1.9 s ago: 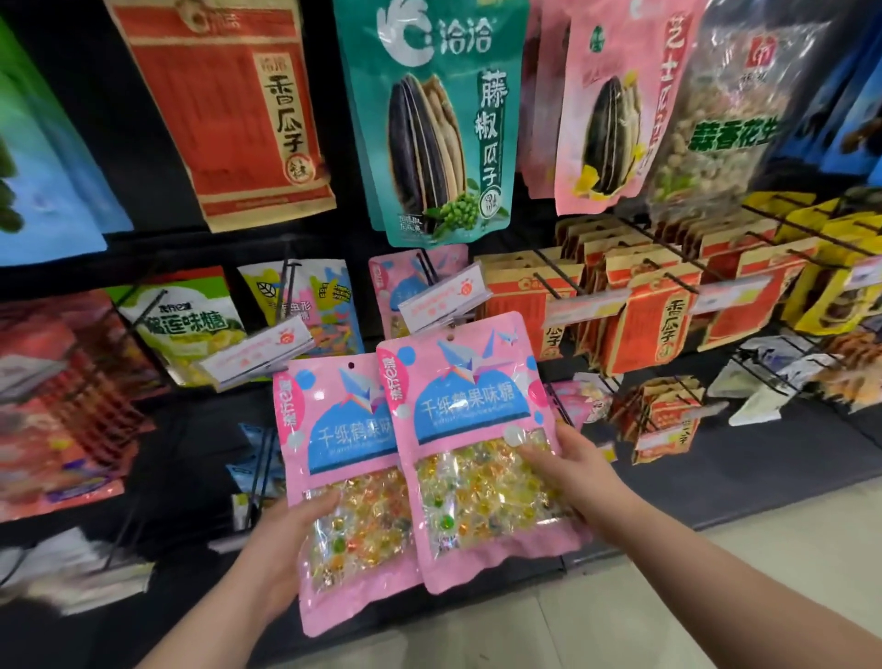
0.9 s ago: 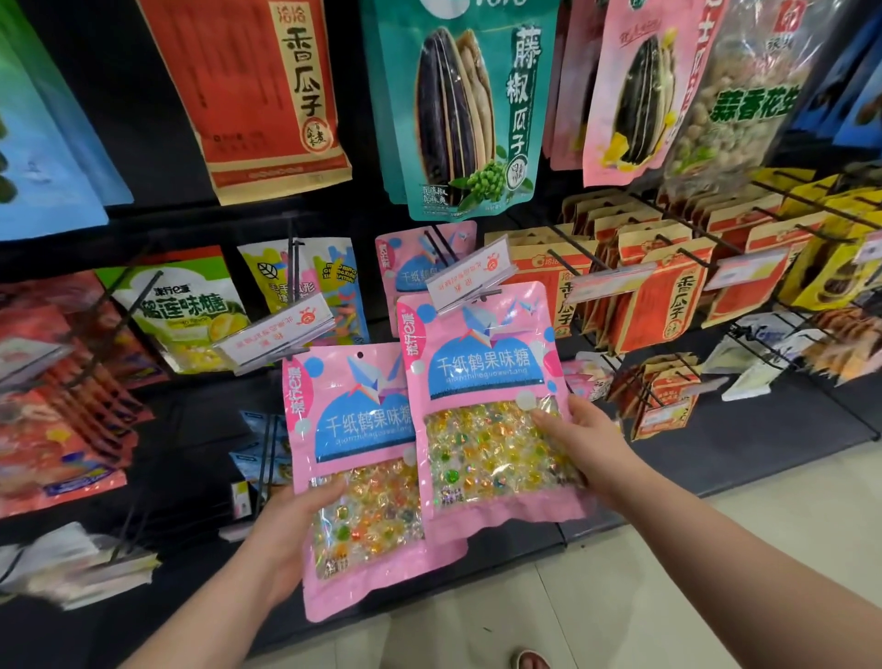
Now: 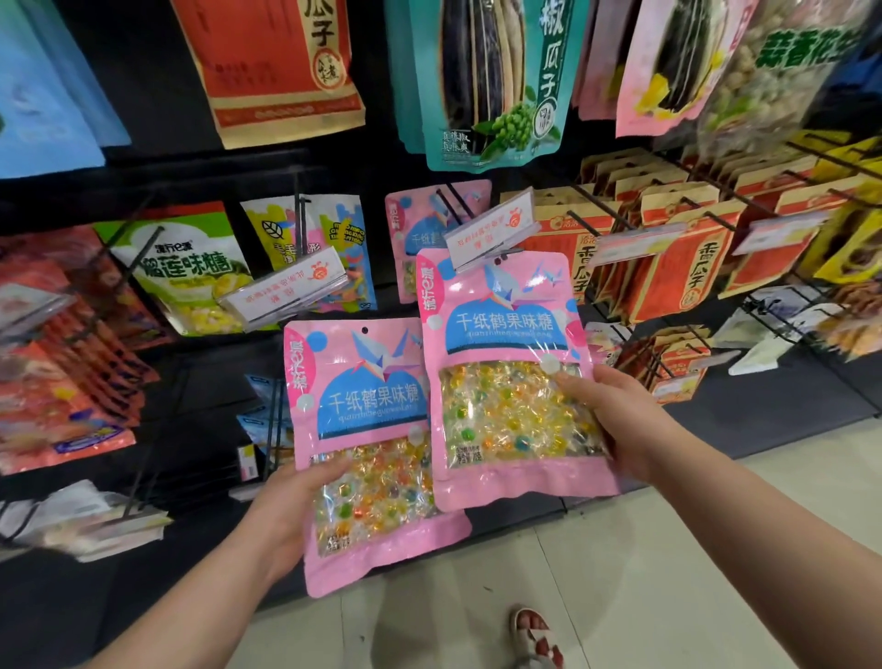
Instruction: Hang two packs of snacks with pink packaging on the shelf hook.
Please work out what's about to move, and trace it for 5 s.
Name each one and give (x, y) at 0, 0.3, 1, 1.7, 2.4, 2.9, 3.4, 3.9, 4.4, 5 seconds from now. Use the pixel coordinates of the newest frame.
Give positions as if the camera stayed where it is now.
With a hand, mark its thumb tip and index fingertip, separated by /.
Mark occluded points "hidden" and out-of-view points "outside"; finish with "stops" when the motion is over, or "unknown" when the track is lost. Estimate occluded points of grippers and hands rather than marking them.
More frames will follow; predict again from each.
pink fruit candy pack: (510, 375) (509, 379) (482, 325) (426, 241) stops
pink fruit candy pack: (369, 450) (370, 449) (352, 464) (438, 432) (501, 380) (503, 376) (497, 371) (505, 390) (502, 397) (497, 367)
left hand: (362, 460)/(364, 449) (362, 460)/(362, 449) (339, 474)/(344, 463) (414, 460)/(428, 448) (475, 407)/(478, 391) (476, 397)/(479, 382) (467, 390)/(472, 375) (487, 405)/(482, 388) (474, 420)/(482, 395) (466, 380)/(470, 366)
right hand: (549, 377)/(548, 377) (547, 377)/(545, 378) (514, 324)/(521, 326) (522, 343)/(519, 342) (539, 369)/(534, 360) (539, 358)/(537, 355) (532, 352)/(530, 350) (541, 368)/(534, 363) (541, 378)/(535, 368) (526, 343)/(523, 343)

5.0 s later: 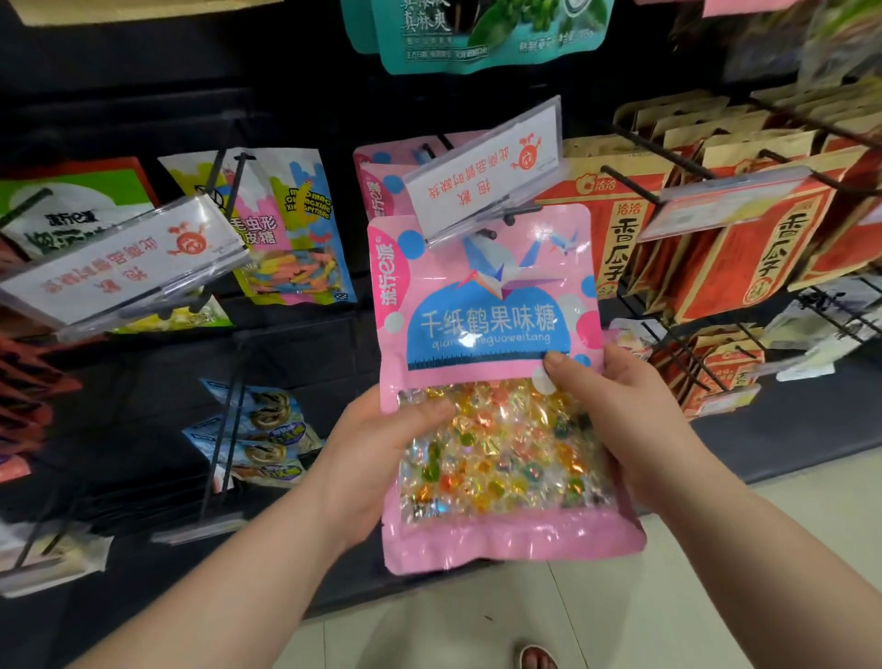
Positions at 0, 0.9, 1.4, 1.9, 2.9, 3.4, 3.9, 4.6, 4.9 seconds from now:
pink fruit candy pack: (499, 386) (454, 292) (454, 281) (454, 281) (454, 281) hidden hidden hidden hidden
left hand: (450, 411)/(459, 388) (426, 322)/(399, 311) (396, 394)/(371, 310) (257, 534)/(219, 403) unknown
right hand: (542, 356)/(537, 355) (493, 290)/(517, 295) (470, 379)/(487, 309) (336, 509)/(349, 390) unknown

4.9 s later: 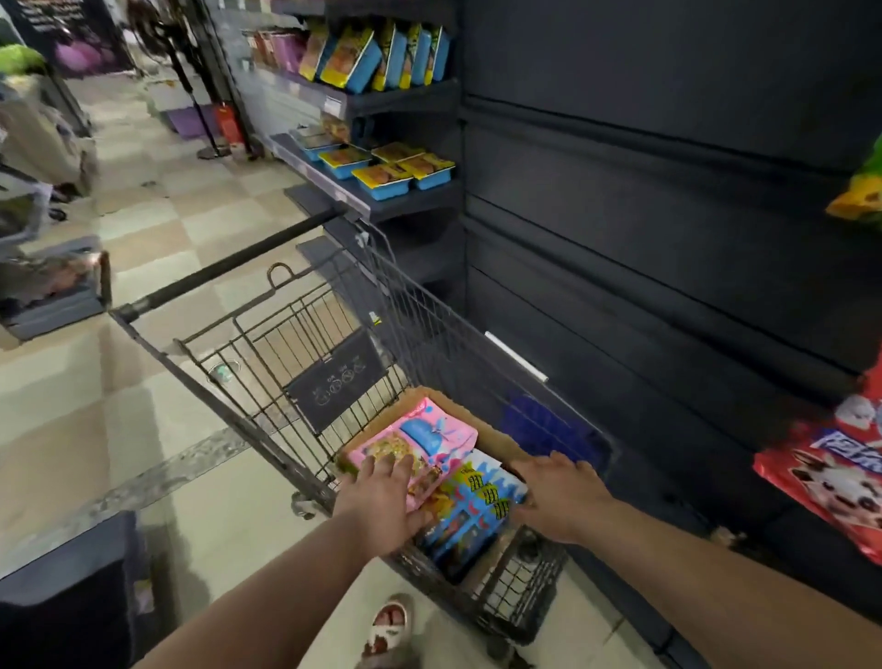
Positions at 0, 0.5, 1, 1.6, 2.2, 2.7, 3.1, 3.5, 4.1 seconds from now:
pink fruit candy pack: (411, 444) (411, 444) (411, 444) (417, 454) (420, 471) (420, 469) (423, 471) (426, 439) (487, 423)
pink fruit candy pack: hidden (431, 468) (431, 468) (431, 468) (462, 491) (468, 495) (473, 490) (479, 457) (546, 460)
left hand: (435, 504)/(407, 445) (377, 425)/(373, 392) (392, 445)/(388, 421) (413, 444)/(403, 418) (420, 461)/(410, 452) (419, 464)/(410, 447) (410, 461)/(411, 462) (413, 428)/(416, 428) (471, 407)/(470, 401)
right hand: (503, 508)/(508, 467) (439, 447)/(459, 430) (442, 456)/(460, 452) (448, 454)/(446, 460) (483, 496)/(478, 498) (467, 497)/(481, 510) (463, 495)/(472, 493) (478, 465)/(484, 467) (563, 470)/(563, 476)

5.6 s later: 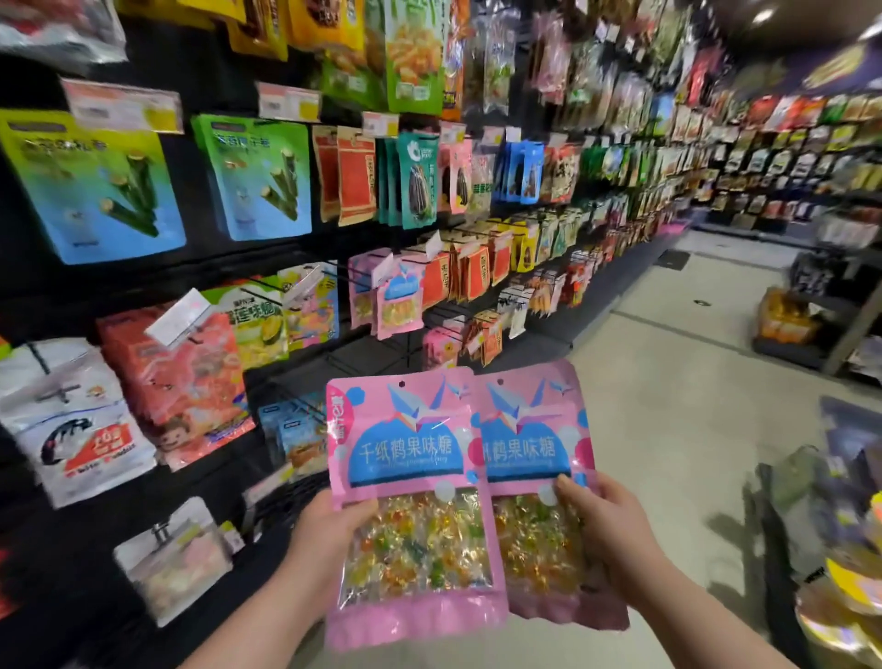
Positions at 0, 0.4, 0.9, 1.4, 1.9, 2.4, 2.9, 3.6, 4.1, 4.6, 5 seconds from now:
pink fruit candy pack: (411, 503) (438, 428) (512, 367) (508, 351) (465, 322) (448, 317) (452, 311) (446, 313) (444, 317) (442, 325) (453, 313)
pink fruit candy pack: (543, 494) (542, 416) (600, 348) (577, 321) (521, 288) (482, 287) (475, 283) (471, 282) (459, 282) (434, 286) (417, 259)
left hand: (386, 503)/(382, 489) (412, 424)/(412, 413) (503, 365)/(495, 361) (492, 354)/(491, 345) (451, 324)/(450, 317) (440, 319)/(432, 318) (442, 318)/(438, 313) (436, 320)/(432, 316) (434, 324)/(428, 320) (436, 331)/(423, 329) (449, 322)/(436, 321)
right hand: (555, 482)/(549, 484) (556, 418)/(553, 422) (599, 356)/(594, 359) (571, 329)/(569, 333) (517, 291)/(516, 298) (479, 287)/(476, 292) (467, 286)/(465, 290) (465, 284)/(464, 289) (453, 281)/(451, 286) (433, 291)/(434, 294) (458, 293)/(456, 302)

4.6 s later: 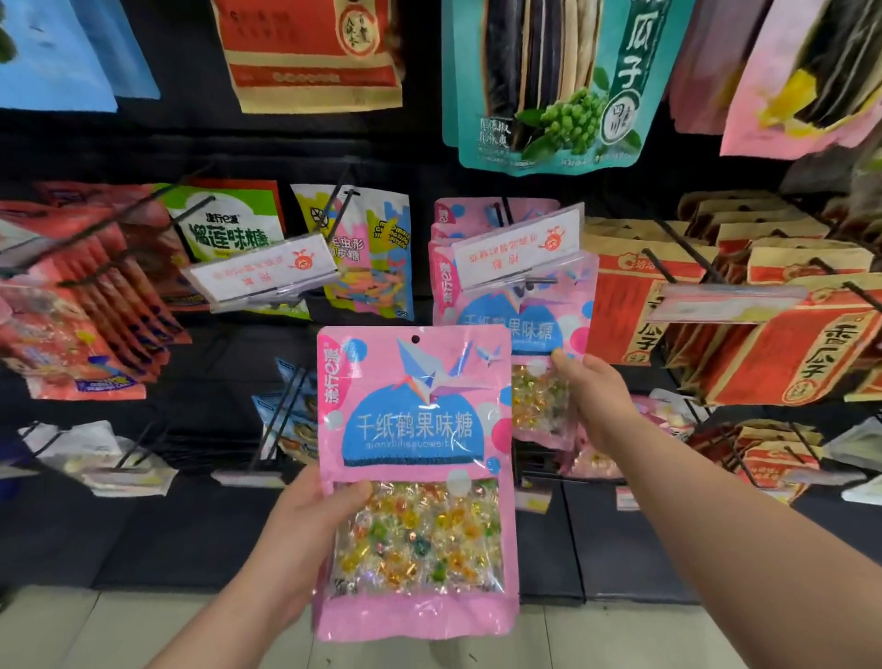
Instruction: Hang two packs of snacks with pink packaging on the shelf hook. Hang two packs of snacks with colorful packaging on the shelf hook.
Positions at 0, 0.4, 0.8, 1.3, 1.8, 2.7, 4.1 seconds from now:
pink fruit candy pack: (416, 479) (480, 467) (513, 435) (517, 433) (505, 370) (504, 326) hidden
pink fruit candy pack: (531, 352) (483, 269) (483, 269) (483, 269) hidden hidden hidden
left hand: (380, 484)/(377, 451) (445, 482)/(439, 448) (462, 446)/(458, 419) (470, 437)/(467, 415) (474, 374)/(469, 354) (471, 376)/(441, 323) unknown
right hand: (550, 354)/(548, 362) (561, 416)/(542, 435) (570, 422)/(566, 412) (573, 410)/(566, 402) (550, 353)/(554, 367) (539, 380)/(559, 327) unknown

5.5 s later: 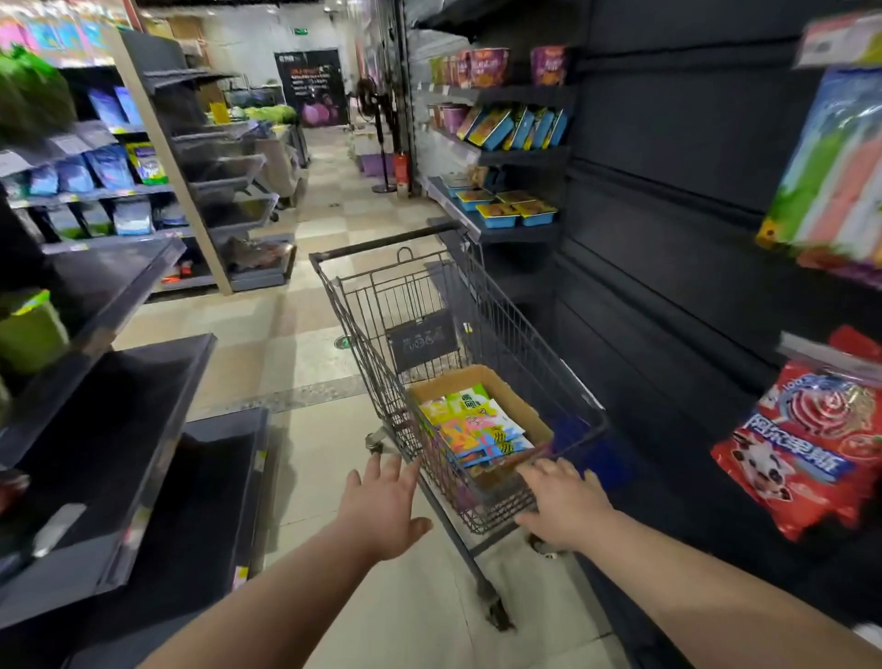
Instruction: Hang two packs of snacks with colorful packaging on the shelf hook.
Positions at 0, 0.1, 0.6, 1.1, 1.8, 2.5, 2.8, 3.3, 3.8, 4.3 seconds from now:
colorful gummy worm pack: (475, 430) (475, 430) (475, 430) (475, 430) (475, 430) (475, 430) (471, 431) (471, 438) (467, 422) (474, 373)
colorful gummy worm pack: hidden hidden hidden (486, 448) (486, 448) (486, 448) (486, 448) (489, 452) (489, 440) (504, 399)
left hand: (429, 514)/(415, 449) (426, 492)/(415, 431) (370, 408)/(373, 367) (385, 367)/(389, 338) (443, 364)/(449, 352) (455, 406)/(461, 401) (464, 417)/(463, 410) (463, 423)/(458, 421) (467, 406)/(460, 415) (472, 365)/(473, 360)
right hand: (514, 507)/(516, 458) (504, 489)/(509, 444) (437, 430)/(456, 405) (455, 404)/(474, 392) (482, 387)/(501, 385) (478, 434)/(497, 442) (481, 449)/(496, 459) (489, 448)/(487, 458) (482, 442)/(485, 443) (507, 409)/(500, 412)

